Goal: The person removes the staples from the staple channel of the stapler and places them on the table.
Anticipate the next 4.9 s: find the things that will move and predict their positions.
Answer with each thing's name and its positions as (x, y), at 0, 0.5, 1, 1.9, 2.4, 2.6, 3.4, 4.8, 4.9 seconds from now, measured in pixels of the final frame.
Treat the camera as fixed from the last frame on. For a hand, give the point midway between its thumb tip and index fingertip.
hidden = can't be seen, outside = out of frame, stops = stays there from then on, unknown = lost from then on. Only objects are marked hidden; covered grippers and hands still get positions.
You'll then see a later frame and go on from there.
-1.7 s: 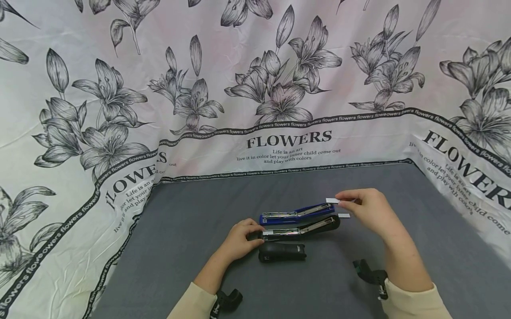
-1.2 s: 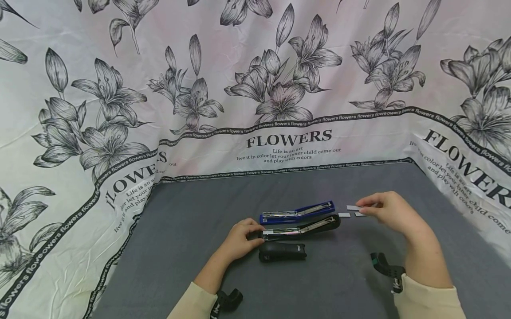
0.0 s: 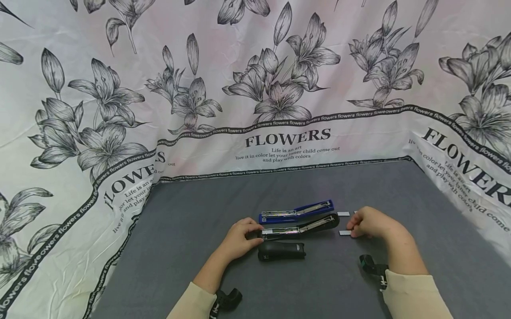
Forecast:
silver staple strip: (267, 231) (267, 231) (267, 231) (267, 231) (267, 231) (267, 231) (268, 231) (286, 225) (288, 225)
right hand: (354, 231) (353, 213) (340, 200) (291, 214) (279, 233) (278, 235) (272, 229) (293, 225) (295, 224)

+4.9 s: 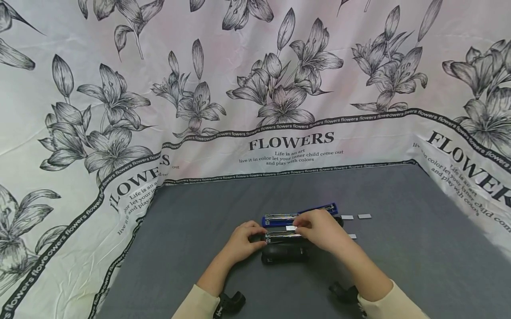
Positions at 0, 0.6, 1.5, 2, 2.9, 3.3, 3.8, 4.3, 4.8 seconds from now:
silver staple strip: (291, 228) (311, 220) (357, 209) (371, 221) (372, 235) stops
black stapler: (285, 254) (285, 254) (285, 254) (285, 254) (285, 254) (285, 254) (286, 254) (286, 255) (266, 256)
left hand: (271, 236) (272, 237) (272, 237) (272, 237) (267, 236) (264, 250) (270, 259) stops
right hand: (298, 227) (317, 220) (363, 209) (376, 221) (377, 235) (375, 224) (351, 214) (298, 236) (270, 255)

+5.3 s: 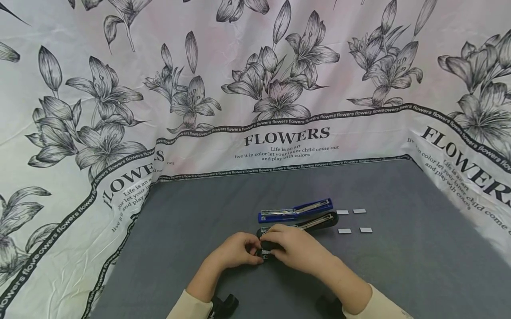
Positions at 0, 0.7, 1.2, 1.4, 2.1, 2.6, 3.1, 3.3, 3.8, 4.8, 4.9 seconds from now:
black stapler: (270, 248) (290, 252) (296, 251) (297, 251) (296, 251) (286, 253) (284, 254) (283, 254) (280, 254) (296, 252) (297, 251)
silver staple strip: hidden (281, 251) (281, 251) (281, 251) (281, 251) (281, 251) (281, 251) (280, 251) (279, 250) (302, 237) (308, 234)
right hand: (270, 245) (313, 234) (338, 238) (342, 240) (316, 233) (292, 248) (289, 257) (289, 254) (285, 247) (307, 237) (314, 234)

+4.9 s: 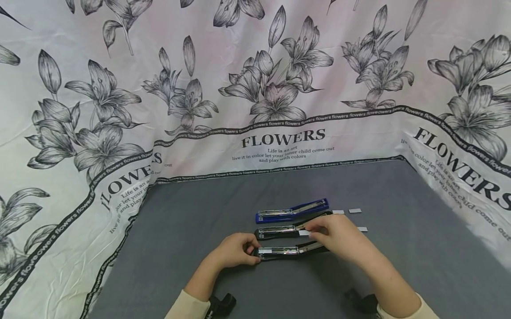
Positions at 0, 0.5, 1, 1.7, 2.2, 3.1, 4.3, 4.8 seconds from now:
black stapler: (294, 251) (296, 250) (297, 251) (297, 250) (297, 250) (277, 253) (315, 247) (278, 254)
silver staple strip: (304, 233) (335, 225) (350, 234) (346, 249) stops
right hand: (310, 233) (341, 225) (356, 234) (354, 249) (349, 226) (280, 250) (268, 247) (275, 243)

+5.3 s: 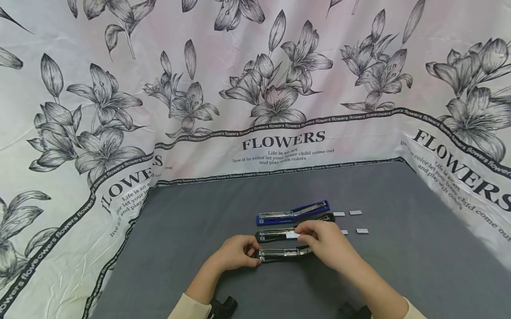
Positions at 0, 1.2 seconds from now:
silver staple strip: (292, 235) (368, 241)
right hand: (300, 234) (375, 239)

